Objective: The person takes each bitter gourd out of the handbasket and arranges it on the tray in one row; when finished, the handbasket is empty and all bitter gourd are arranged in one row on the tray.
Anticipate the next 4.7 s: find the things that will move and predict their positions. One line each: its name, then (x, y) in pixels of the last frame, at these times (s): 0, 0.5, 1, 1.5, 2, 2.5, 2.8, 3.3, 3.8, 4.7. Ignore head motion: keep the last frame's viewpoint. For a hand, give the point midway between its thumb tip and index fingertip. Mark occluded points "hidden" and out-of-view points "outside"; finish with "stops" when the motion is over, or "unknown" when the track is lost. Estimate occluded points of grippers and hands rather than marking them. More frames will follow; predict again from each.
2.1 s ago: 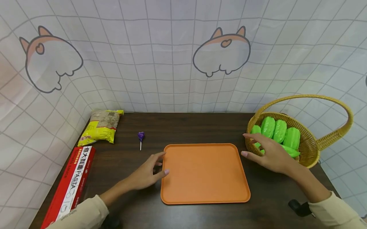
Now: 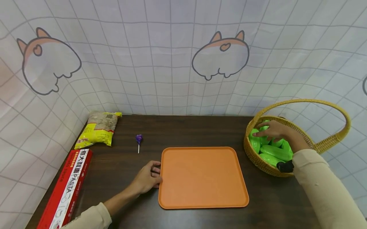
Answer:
green bitter gourd: (255, 141) (255, 141) (255, 142) (255, 142) (255, 141) (255, 140) (255, 139) (258, 137) (262, 135) (269, 143)
right hand: (252, 130) (250, 130) (249, 131) (249, 131) (249, 131) (249, 130) (248, 131) (251, 126) (257, 123) (264, 129)

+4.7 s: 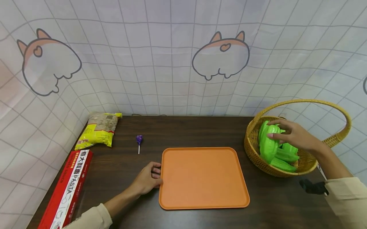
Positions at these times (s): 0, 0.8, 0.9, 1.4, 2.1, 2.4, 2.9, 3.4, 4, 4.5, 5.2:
green bitter gourd: (270, 144) (243, 161) (238, 163) (214, 169) (194, 165) (185, 163) (176, 163) (171, 162) (170, 161) (170, 162) (172, 163)
right hand: (265, 129) (237, 144) (233, 146) (210, 154) (191, 151) (183, 150) (174, 148) (171, 148) (169, 148) (172, 148) (191, 145)

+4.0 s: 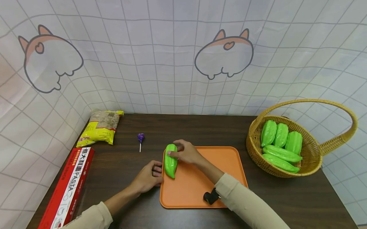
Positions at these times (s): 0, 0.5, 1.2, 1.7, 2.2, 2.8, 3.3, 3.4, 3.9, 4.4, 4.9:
right hand: (171, 146) (173, 147) (193, 144) (213, 140) (234, 139) (261, 130) (267, 121) (268, 121) (268, 121) (265, 121) (263, 123)

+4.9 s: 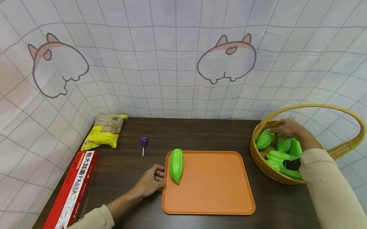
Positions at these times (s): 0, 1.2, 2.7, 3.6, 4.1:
green bitter gourd: (265, 139) (264, 141) (269, 134) (276, 136) (276, 146)

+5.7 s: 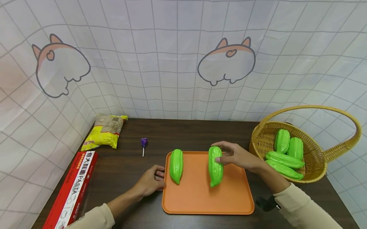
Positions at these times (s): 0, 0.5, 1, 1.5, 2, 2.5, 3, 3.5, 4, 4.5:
green bitter gourd: (216, 166) (206, 166) (197, 165) (191, 165) (189, 165) (186, 165) stops
right hand: (212, 152) (203, 151) (195, 151) (190, 151) (189, 152) (186, 153) (188, 151) (194, 148) (203, 148) (221, 151)

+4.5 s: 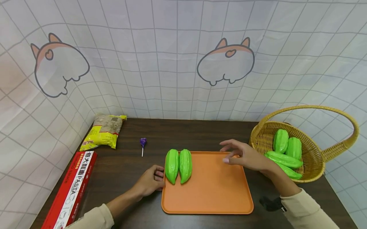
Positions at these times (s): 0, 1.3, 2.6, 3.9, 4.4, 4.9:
right hand: (220, 150) (273, 131) (275, 129) (272, 131) (273, 130) (276, 127)

